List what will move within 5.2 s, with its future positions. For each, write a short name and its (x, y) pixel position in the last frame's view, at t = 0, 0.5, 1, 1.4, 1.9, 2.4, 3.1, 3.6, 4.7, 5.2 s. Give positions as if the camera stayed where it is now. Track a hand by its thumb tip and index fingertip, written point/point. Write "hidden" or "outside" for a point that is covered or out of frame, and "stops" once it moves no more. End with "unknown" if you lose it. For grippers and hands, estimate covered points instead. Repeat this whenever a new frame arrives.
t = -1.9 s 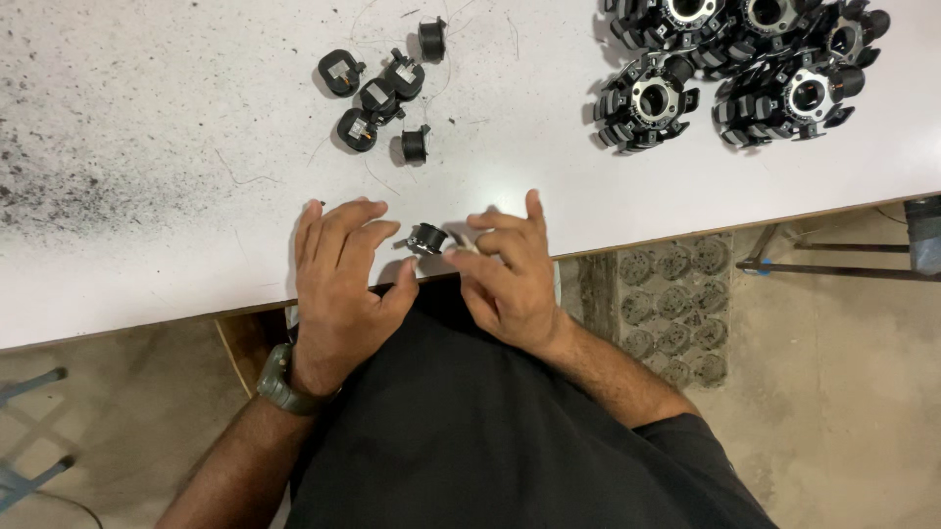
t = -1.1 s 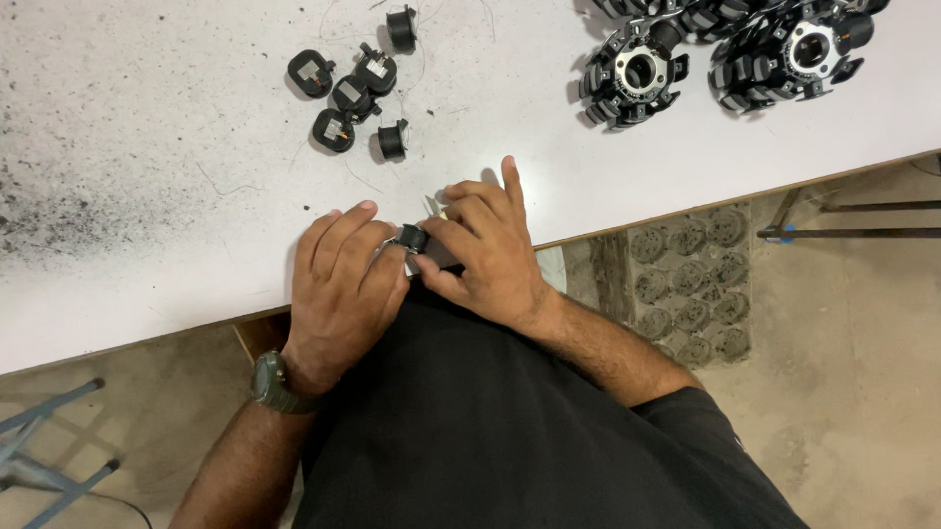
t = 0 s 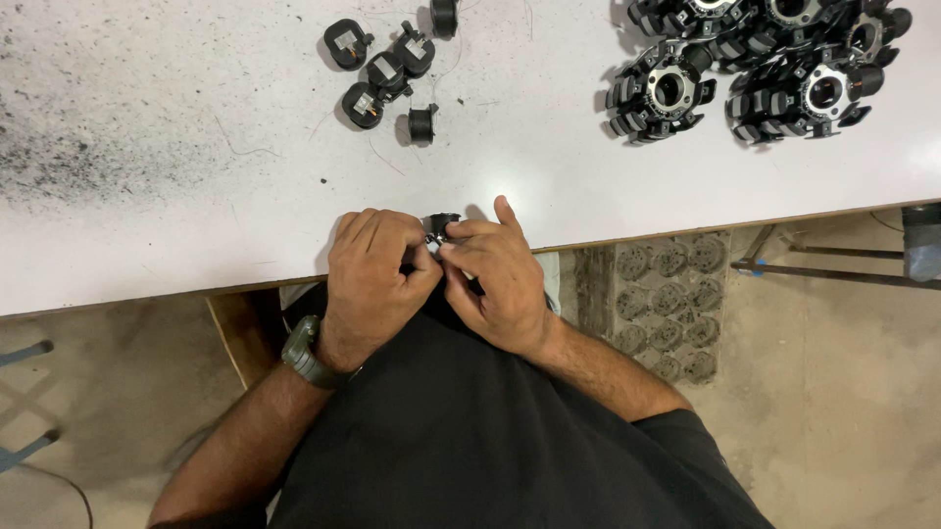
small black coil bobbin: (443, 226) (516, 149) (542, 119) stops
small black coil bobbin: (422, 125) (422, 125) (424, 215) (433, 220) (430, 222) (429, 220) (420, 221) (421, 219) (424, 224) (427, 225)
small knife with cream handle: (462, 262) (525, 182) (468, 190) (459, 200) (456, 256) (454, 260) hidden hidden (446, 199) (466, 209)
left hand: (416, 241)/(414, 242) (440, 166)/(401, 140) (416, 234)/(415, 190) (406, 239)/(413, 220) (410, 241)/(406, 232) (413, 243)/(412, 243) (406, 238)/(405, 233) (404, 244)/(405, 237) (407, 235)/(406, 224) (404, 236)/(395, 233)
right hand: (448, 264)/(448, 254) (514, 197)/(511, 179) (443, 248)/(450, 201) (430, 246)/(446, 213) (452, 261)/(452, 241) (441, 259)/(441, 247) (436, 262)/(437, 259) (433, 249)/(428, 247) (424, 249)/(433, 211) (446, 247)/(446, 223)

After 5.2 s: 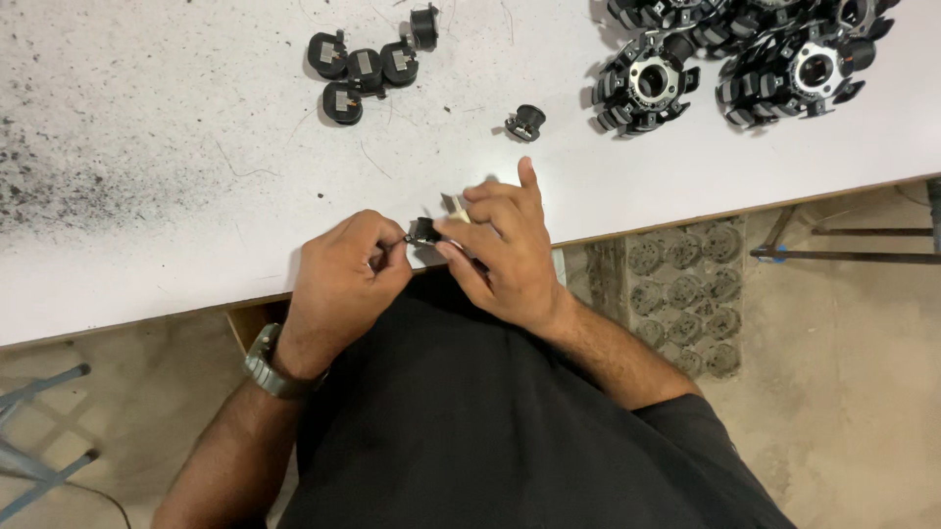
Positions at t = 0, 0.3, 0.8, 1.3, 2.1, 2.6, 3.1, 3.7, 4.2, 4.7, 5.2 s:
small black coil bobbin: (422, 231) (432, 233) (433, 234) (503, 124) stops
small black coil bobbin: (343, 103) (343, 103) (343, 103) (342, 102) (432, 222) (428, 224) (428, 225) (423, 227) (434, 225) (433, 226) (425, 226)
small knife with cream handle: (459, 213) (456, 268) (464, 234) (471, 201) (460, 204) (452, 261) (453, 262) (460, 249) (465, 237) (451, 199) (450, 201)
left hand: (401, 243)/(391, 241) (412, 251)/(402, 247) (413, 253)/(405, 250) (376, 126)/(325, 90) (419, 244)/(417, 228) (405, 245)/(406, 236) (418, 241)/(415, 240) (408, 244)/(408, 236) (391, 235)/(384, 212) (415, 221)/(411, 218) (390, 245)/(386, 233)
right hand: (442, 251)/(439, 227) (444, 269)/(443, 253) (442, 262)/(437, 258) (475, 226)/(459, 212) (434, 251)/(446, 216) (444, 260)/(443, 244) (441, 260)/(441, 247) (441, 259)/(434, 255) (459, 251)/(446, 238) (429, 246)/(435, 208) (421, 249)/(432, 211)

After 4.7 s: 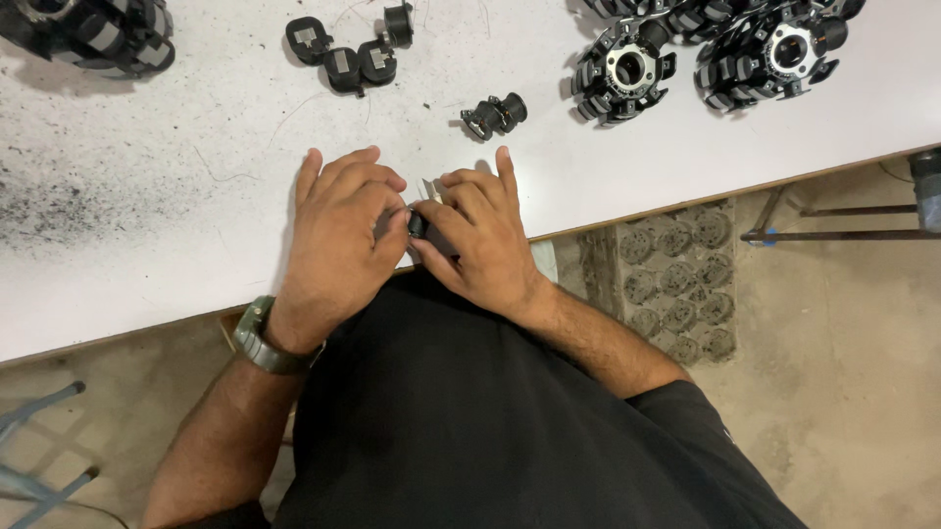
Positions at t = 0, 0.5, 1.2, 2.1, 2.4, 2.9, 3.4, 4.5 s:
small black coil bobbin: (418, 223) (411, 224) (411, 229) (415, 226) (421, 222) (425, 225) (447, 194) (492, 142)
small black coil bobbin: (376, 62) (376, 62) (376, 62) (376, 62) (376, 62) (376, 62) (376, 62) (420, 229)
small knife with cream handle: (435, 195) (434, 198) (429, 199) (437, 197) (457, 210) (449, 266) hidden (441, 202)
left hand: (399, 219)/(396, 217) (376, 245)/(371, 233) (395, 236)/(395, 229) (390, 231)/(389, 236) (400, 231)/(393, 232) (405, 235)/(398, 235) (412, 205)/(400, 199) (393, 244)/(400, 211)
right hand: (416, 244)/(419, 205) (408, 248)/(417, 208) (410, 249)/(417, 213) (415, 248)/(419, 211) (440, 245)/(437, 222) (434, 260)/(434, 248) (459, 224)/(452, 208) (415, 247)/(429, 216)

